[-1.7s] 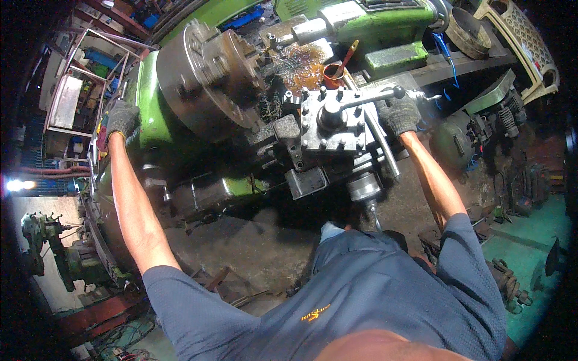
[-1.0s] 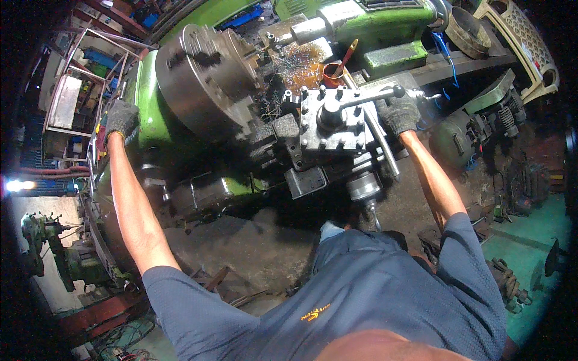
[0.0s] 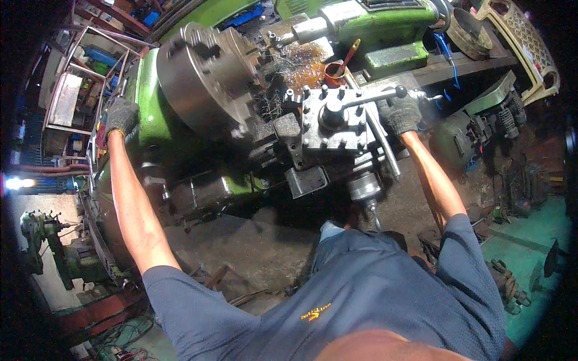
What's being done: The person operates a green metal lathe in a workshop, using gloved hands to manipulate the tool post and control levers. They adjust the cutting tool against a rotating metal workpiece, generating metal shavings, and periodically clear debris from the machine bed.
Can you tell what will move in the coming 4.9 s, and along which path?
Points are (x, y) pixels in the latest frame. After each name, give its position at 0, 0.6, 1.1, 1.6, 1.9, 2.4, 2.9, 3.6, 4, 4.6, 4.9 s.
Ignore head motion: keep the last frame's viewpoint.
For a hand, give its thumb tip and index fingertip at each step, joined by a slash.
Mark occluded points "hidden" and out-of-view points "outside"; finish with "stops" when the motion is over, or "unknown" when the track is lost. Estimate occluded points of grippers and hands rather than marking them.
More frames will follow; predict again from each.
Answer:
bent metal control lever: (252, 182) (252, 182) (252, 182) (252, 182) (252, 182) (248, 181) (246, 180) (248, 185) (262, 197) stops
left hand: (129, 111)/(130, 111) (129, 112)/(129, 111) (129, 110)/(131, 109) (160, 133)/(149, 124) (247, 197)/(247, 195) (254, 186)/(255, 189) (253, 187)/(253, 192) (257, 193)/(257, 198) (276, 209)/(277, 212) (271, 211)/(266, 207) (273, 173)/(272, 171)

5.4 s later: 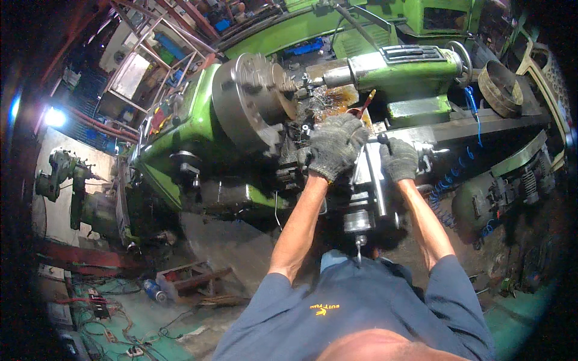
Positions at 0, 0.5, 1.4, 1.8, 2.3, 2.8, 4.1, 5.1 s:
left hand: (361, 134)/(358, 128) (349, 133)/(343, 137) (359, 133)/(347, 141) (361, 135)/(348, 141) (364, 135)/(351, 141) (364, 133)/(352, 139) (345, 127)/(345, 141) (346, 125)/(340, 130)
right hand: (383, 146)/(390, 148) (381, 147)/(388, 148) (385, 145)/(392, 147) (386, 147)/(393, 146) (387, 146)/(395, 145) (389, 145)/(396, 145) (428, 224)/(414, 218) (398, 262)/(399, 261)

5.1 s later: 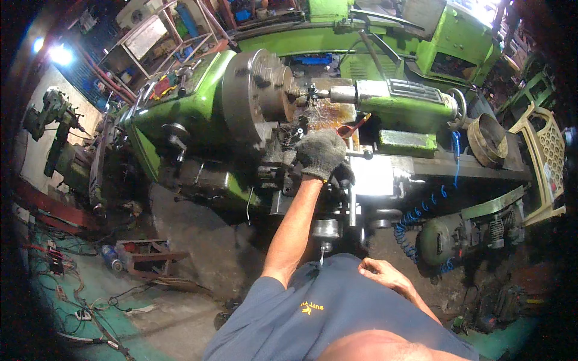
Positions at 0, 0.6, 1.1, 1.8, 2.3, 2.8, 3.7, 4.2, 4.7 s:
left hand: (338, 138)/(332, 140) (339, 139)/(333, 141) (338, 139)/(331, 142) (334, 135)/(326, 138) (366, 159)/(370, 160) (379, 183)/(383, 176) (416, 222)/(412, 218) (409, 228)/(406, 224) (409, 230)/(409, 226)
right hand: (360, 271)/(361, 272) (362, 274)/(362, 276) (367, 280)/(366, 282) (387, 290)/(382, 292) (390, 225)/(390, 200) (403, 247)/(404, 222) (413, 229)/(409, 216) (405, 234)/(409, 223) (405, 234)/(400, 230)

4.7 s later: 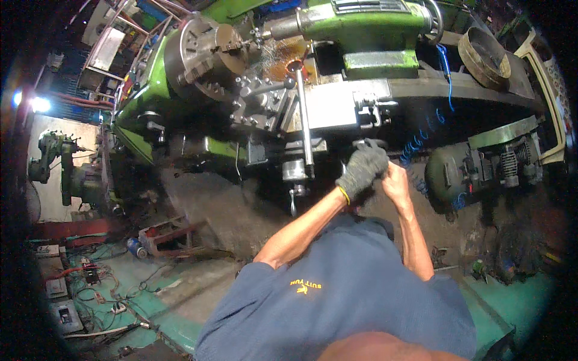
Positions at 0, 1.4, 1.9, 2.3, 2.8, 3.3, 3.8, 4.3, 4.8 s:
metal tailstock handwheel: (433, 22) (433, 22) (433, 22) (433, 22) (437, 19) (449, 23) (454, 26) (447, 28) (436, 14)
left hand: (385, 163)/(387, 158) (408, 180)/(411, 174) (412, 190)/(411, 182) (348, 96)/(344, 86) (321, 80)/(305, 93) (324, 100)/(327, 95) (318, 123)/(331, 103) (319, 126)/(331, 117) (317, 123)/(318, 115)
right hand: (387, 167)/(382, 164) (397, 151)/(393, 133) (419, 132)/(409, 117) (445, 68)/(441, 62) (429, 8)/(439, 15) (457, 18)/(465, 22) (469, 33)/(474, 32) (464, 28)/(471, 31) (460, 21)/(465, 22)

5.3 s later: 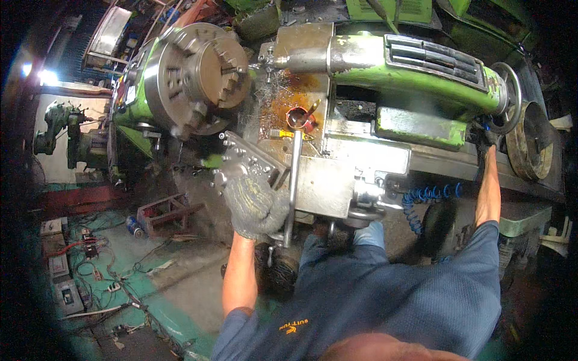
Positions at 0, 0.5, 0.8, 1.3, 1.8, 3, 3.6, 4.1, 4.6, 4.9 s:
blue air blow gun: (485, 125) (499, 165) (351, 66) (303, 62) (291, 65) (280, 54) (279, 59) (282, 59) (296, 68) (305, 72)
left hand: (280, 192)/(274, 184) (293, 176)/(282, 186) (296, 167)/(287, 171) (293, 167)/(284, 172) (296, 169)/(287, 172) (294, 170)/(284, 177) (294, 171)/(280, 178) (294, 169)/(282, 175) (290, 174)/(277, 180) (286, 172)/(278, 177)
right hand: (485, 126)/(484, 121) (478, 165)/(488, 144) (368, 90)/(371, 73) (326, 78)/(329, 62) (316, 77)/(313, 64) (295, 78)/(308, 70) (289, 84)/(299, 75) (297, 82)/(306, 71) (314, 84)/(324, 80) (325, 87)/(331, 76)

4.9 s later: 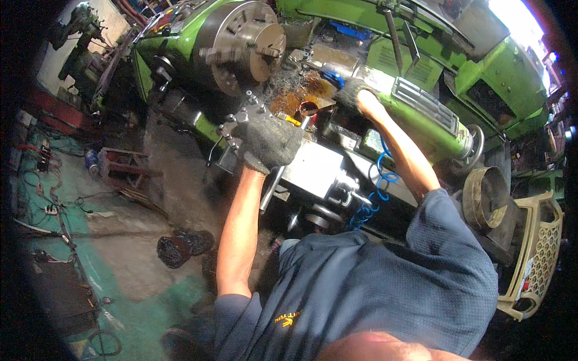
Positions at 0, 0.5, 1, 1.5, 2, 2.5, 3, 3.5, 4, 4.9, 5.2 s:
blue air blow gun: (332, 79) (447, 209) (455, 180) (440, 175) stops
red and yellow handled oil brush: (323, 107) (323, 107) (323, 107) (323, 107) (323, 107) (322, 104) (308, 100) (306, 102) (300, 69) (311, 93) (324, 110)
left hand: (298, 135)/(287, 138) (290, 140)/(284, 139) (292, 135)/(291, 130) (205, 165)/(201, 159) (220, 168)/(214, 170) (218, 167)/(216, 166) (217, 162)/(220, 155) (218, 171)/(216, 171) (220, 170)/(220, 172) (210, 152)/(208, 153) (207, 146)/(208, 147)
right hand: (339, 97)/(345, 92) (431, 211)/(440, 208) (451, 180)/(451, 177) (439, 196)/(454, 193) (382, 229)/(386, 225) (326, 110)/(331, 110) (316, 103)/(320, 103) (316, 106)/(320, 104) (315, 79)/(318, 73) (320, 95)/(325, 91) (334, 109)/(339, 112)

